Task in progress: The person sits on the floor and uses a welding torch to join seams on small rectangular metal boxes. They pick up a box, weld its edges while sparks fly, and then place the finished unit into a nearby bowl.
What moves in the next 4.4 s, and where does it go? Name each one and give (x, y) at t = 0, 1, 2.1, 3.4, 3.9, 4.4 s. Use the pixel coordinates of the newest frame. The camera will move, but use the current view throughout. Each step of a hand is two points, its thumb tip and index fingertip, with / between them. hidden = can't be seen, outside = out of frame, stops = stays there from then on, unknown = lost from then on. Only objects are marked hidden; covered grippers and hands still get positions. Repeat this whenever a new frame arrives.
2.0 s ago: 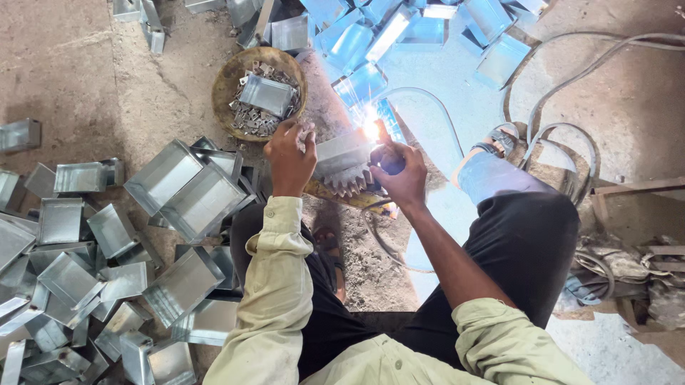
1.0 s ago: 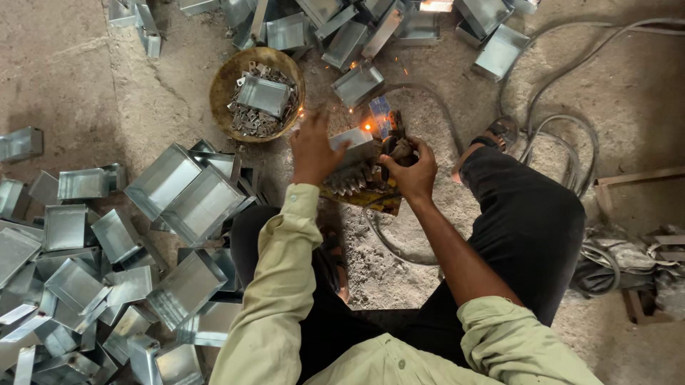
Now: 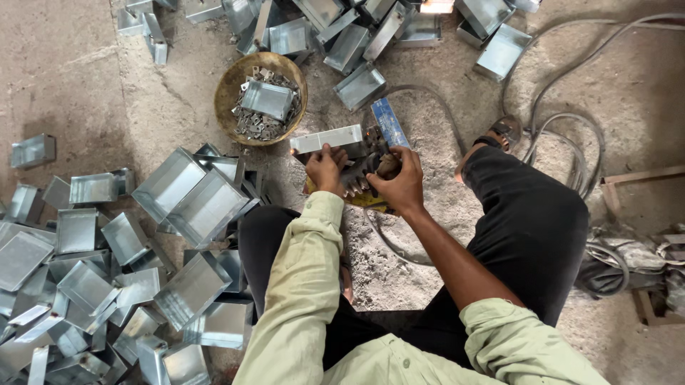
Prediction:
small rectangular metal box: (326, 142) (329, 142) (324, 147) outside outside hidden
small rectangular metal box: (193, 289) (193, 289) (193, 289) (193, 289) (198, 291) (167, 215)
black welding electrode holder: (385, 160) (381, 158) (384, 156) (417, 162) (403, 173) (404, 169)
left hand: (326, 146)/(330, 148) (323, 148)/(330, 153) (316, 150)/(330, 154) (138, 268)/(115, 259) (205, 308)/(207, 306) (187, 236)/(151, 232)
right hand: (370, 176)/(392, 149) (368, 175)/(389, 147) (370, 172)/(390, 146) (417, 144)/(419, 138) (410, 160)/(393, 162) (401, 161)/(402, 155)

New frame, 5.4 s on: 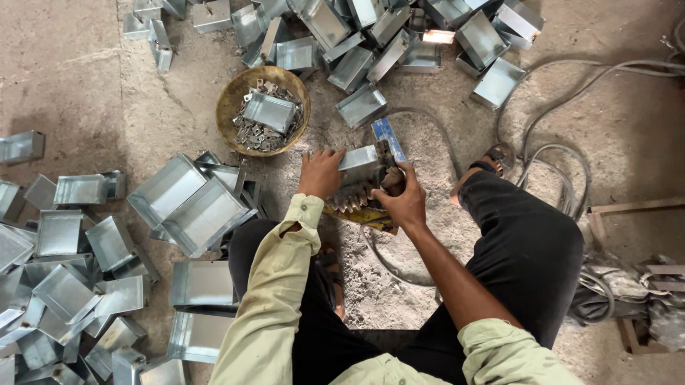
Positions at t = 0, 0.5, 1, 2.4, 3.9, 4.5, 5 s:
small rectangular metal box: (356, 168) (351, 170) (351, 170) (350, 152) (339, 156) (340, 157) (336, 150)
black welding electrode holder: (392, 174) (393, 179) (391, 174) (397, 172) (390, 182) (398, 175) (406, 182)
left hand: (344, 175)/(344, 148) (331, 144)/(319, 124) (317, 134)/(308, 123) (348, 170)/(334, 153) (336, 154)/(344, 159) (333, 157)/(343, 162) (341, 171)/(346, 163)
right hand: (374, 193)/(397, 164) (375, 191)/(398, 160) (375, 192)/(397, 163) (383, 189)/(409, 164) (374, 198)/(394, 172) (389, 187)/(408, 168) (409, 183)/(410, 173)

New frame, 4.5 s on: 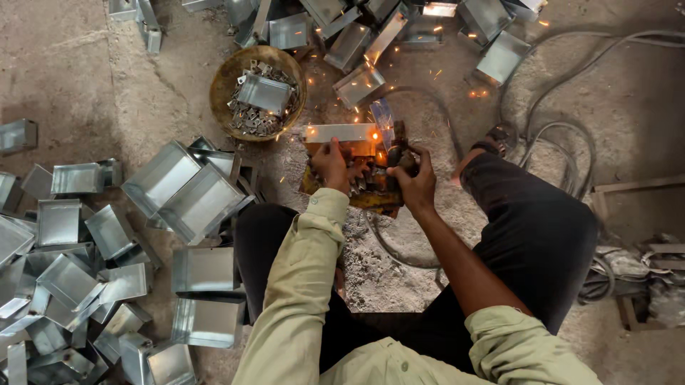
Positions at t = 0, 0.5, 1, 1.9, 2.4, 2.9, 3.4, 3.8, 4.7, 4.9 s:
small rectangular metal box: (340, 139) (336, 132) (360, 154) (353, 155) stops
black welding electrode holder: (400, 156) (408, 163) (406, 157) (394, 159) (394, 160) (465, 143) (506, 128) (492, 126) (489, 125) (501, 124)
left hand: (334, 140)/(344, 145) (341, 154)/(347, 146) (341, 144)/(349, 138) (323, 132)/(322, 117) (321, 129)/(321, 116) (390, 165)/(390, 153) (401, 176)/(403, 169) (399, 174)/(395, 175) (415, 207)/(421, 201) (425, 271)/(433, 268)
right hand: (392, 169)/(411, 149) (411, 164)/(413, 153) (391, 173)/(414, 151) (379, 178)/(401, 146) (377, 179)/(399, 150) (467, 135)/(464, 133) (487, 144)/(517, 119) (474, 148)/(504, 118) (472, 146)/(502, 116) (482, 140)/(515, 111)

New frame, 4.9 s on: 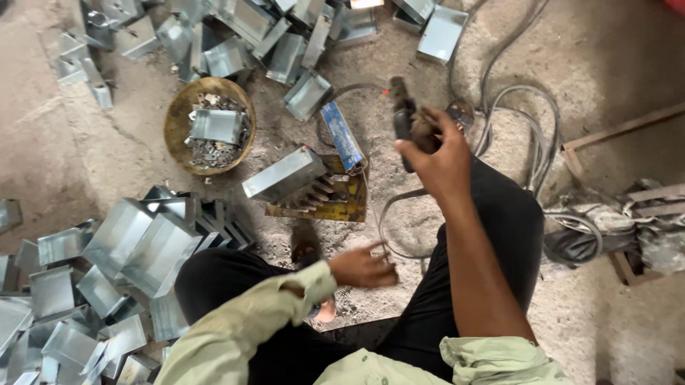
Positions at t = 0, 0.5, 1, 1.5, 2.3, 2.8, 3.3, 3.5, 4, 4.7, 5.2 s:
black welding electrode holder: (412, 123) (427, 126) (337, 160) (353, 143) (344, 153) (341, 148) (346, 150) (339, 156) (474, 149) (364, 224) (363, 228)
thin welding rod: (375, 219) (328, 330) (320, 246) (247, 143) (232, 178) (230, 185) (230, 168) (226, 159) hidden hidden (335, 204)
left hand: (389, 275)/(395, 271) (296, 244)/(297, 237) (307, 179)/(316, 171) (245, 164)/(240, 152) (252, 168)/(256, 154) (251, 175)/(253, 156) (243, 161)/(235, 150) (219, 162)/(214, 154) (190, 164)/(165, 148) (211, 157)/(199, 146) (213, 166)/(202, 156)
right hand: (396, 144)/(425, 106) (426, 136)/(415, 122) (343, 171)/(350, 142) (333, 166)/(353, 143) (329, 173)/(340, 157) (323, 172)/(340, 151) (329, 172)/(347, 149) (325, 176)/(340, 155) (448, 164)/(488, 143) (364, 253)/(368, 211) (364, 256)/(365, 213)

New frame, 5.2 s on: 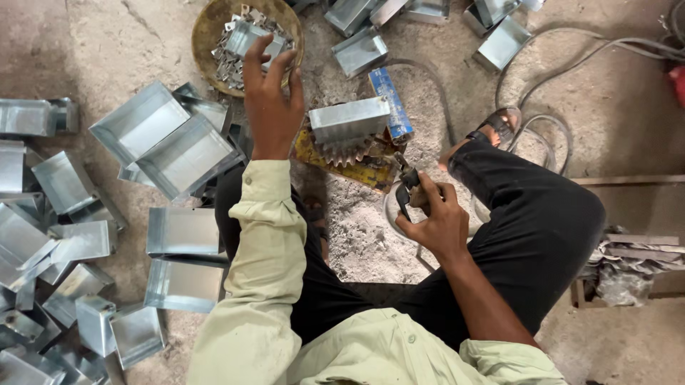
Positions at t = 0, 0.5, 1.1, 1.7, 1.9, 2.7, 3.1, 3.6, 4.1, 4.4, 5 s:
small rectangular metal box: (349, 120) (349, 120) (349, 120) (349, 120) (349, 120) (355, 117) (319, 96) (313, 94) stops
black welding electrode holder: (411, 187) (406, 189) (405, 189) (403, 190) (402, 192) (499, 178) (504, 178) (474, 196) (479, 205) (479, 202) (475, 200)
thin welding rod: (390, 156) (382, 163) hidden hidden hidden (473, 110) (468, 106) (434, 115) (423, 132) (425, 133) (433, 141)
left hand: (296, 71)/(292, 54) (304, 73)/(302, 56) (312, 76)/(311, 58) (311, 78)/(311, 59) (311, 79)/(313, 59) (354, 135)/(343, 112) (322, 91)/(317, 90) (311, 97)/(310, 99) (311, 101)/(314, 104) stops
right hand: (401, 214)/(420, 172) (399, 216)/(416, 173) (398, 214)/(409, 179) (395, 218)/(413, 175) (397, 219)/(414, 176) (461, 188)/(520, 168) (466, 190)/(519, 173) (439, 209)/(490, 181) (449, 220)/(491, 183) (451, 218)/(490, 183) (447, 218)/(484, 185)

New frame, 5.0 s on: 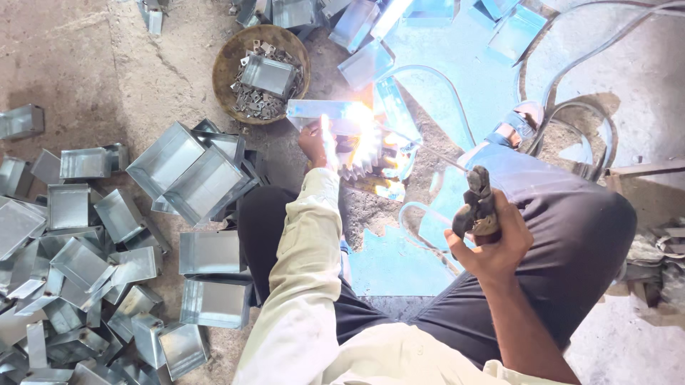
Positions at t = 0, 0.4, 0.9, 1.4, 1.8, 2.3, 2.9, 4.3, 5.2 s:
black welding electrode holder: (478, 206) (482, 208) (483, 205) (490, 206) (483, 204) (482, 204) (491, 201) (486, 202) (500, 202)
thin welding rod: (428, 150) (422, 144) (427, 150) (430, 141) (423, 138) (425, 142) (434, 133) (437, 145) (438, 129)
right hand: (452, 227)/(487, 190) (453, 226)/(493, 186) (453, 227)/(494, 191) (459, 226)/(507, 190) (455, 224)/(497, 185) (452, 225)/(489, 188) (462, 219)/(505, 183) (455, 223)/(491, 187) (470, 221)/(512, 183)

